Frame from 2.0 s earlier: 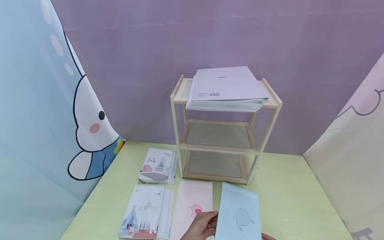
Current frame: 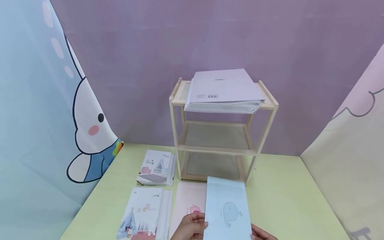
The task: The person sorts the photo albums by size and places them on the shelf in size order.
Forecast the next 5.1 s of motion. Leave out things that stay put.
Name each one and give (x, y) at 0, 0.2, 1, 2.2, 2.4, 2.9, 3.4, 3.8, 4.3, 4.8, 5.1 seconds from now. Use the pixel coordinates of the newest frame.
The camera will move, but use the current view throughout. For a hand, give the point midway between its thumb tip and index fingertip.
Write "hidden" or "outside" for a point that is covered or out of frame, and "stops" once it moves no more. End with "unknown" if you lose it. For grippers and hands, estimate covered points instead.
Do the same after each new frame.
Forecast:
blue whale photo album: (227, 211) (227, 211) (224, 208) (223, 201) (223, 200) (223, 197) (224, 193) (222, 186) (222, 176) (224, 166) (223, 161)
left hand: (207, 222) (206, 222) (204, 217) (201, 209) (200, 208) (200, 206) (199, 202) (198, 196) (199, 186) (201, 177) (200, 171)

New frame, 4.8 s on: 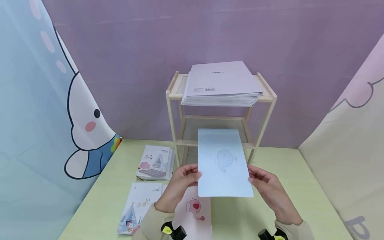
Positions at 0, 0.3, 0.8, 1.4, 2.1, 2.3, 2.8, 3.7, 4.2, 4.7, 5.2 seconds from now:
blue whale photo album: (223, 160) (222, 155) (222, 148) (226, 140) (227, 135) (227, 134) (230, 131) stops
left hand: (200, 171) (199, 166) (200, 157) (205, 148) (207, 141) (207, 140) (210, 138) stops
right hand: (247, 173) (245, 168) (244, 160) (248, 151) (249, 144) (248, 143) (251, 140) (251, 139) (249, 140) (248, 140) (246, 140)

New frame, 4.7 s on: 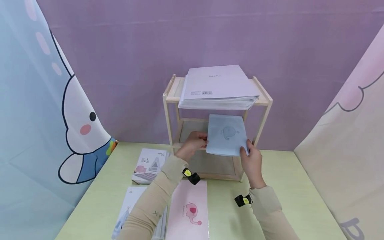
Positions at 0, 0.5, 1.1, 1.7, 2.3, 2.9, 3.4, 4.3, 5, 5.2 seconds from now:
left hand: (208, 139) (208, 140) (208, 140) (208, 142) (196, 151) (181, 174) (172, 189) (170, 201) stops
right hand: (244, 143) (242, 143) (242, 143) (241, 146) (252, 168) (229, 194) (217, 207) (205, 215) (206, 213) (207, 212)

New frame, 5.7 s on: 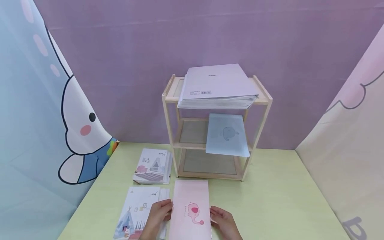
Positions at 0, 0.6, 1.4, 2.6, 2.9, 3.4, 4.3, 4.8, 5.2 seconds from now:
pink elephant photo album: (191, 210) (193, 210) (192, 209) (193, 203) (192, 201) (189, 196) (183, 185) (187, 182) (185, 180)
left hand: (170, 203) (171, 206) (172, 205) (172, 199) (170, 197) (166, 192) (158, 182) (161, 179) (158, 177)
right hand: (210, 212) (210, 215) (209, 215) (211, 207) (211, 204) (209, 199) (205, 188) (210, 184) (208, 184)

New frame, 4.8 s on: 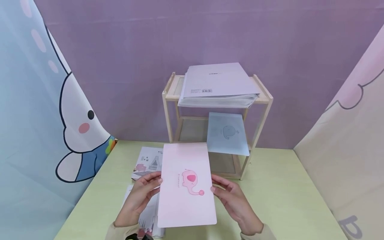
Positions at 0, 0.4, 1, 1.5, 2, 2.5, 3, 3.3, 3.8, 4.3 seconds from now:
pink elephant photo album: (187, 181) (185, 180) (184, 176) (192, 170) (200, 161) (206, 152) (206, 144) (205, 140) (204, 135) (203, 133)
left hand: (161, 177) (158, 176) (157, 170) (167, 163) (174, 155) (181, 148) (183, 142) (182, 138) (184, 134) (186, 133)
right hand: (209, 183) (208, 183) (208, 180) (217, 175) (224, 166) (229, 156) (228, 143) (226, 140) (222, 136) (220, 135)

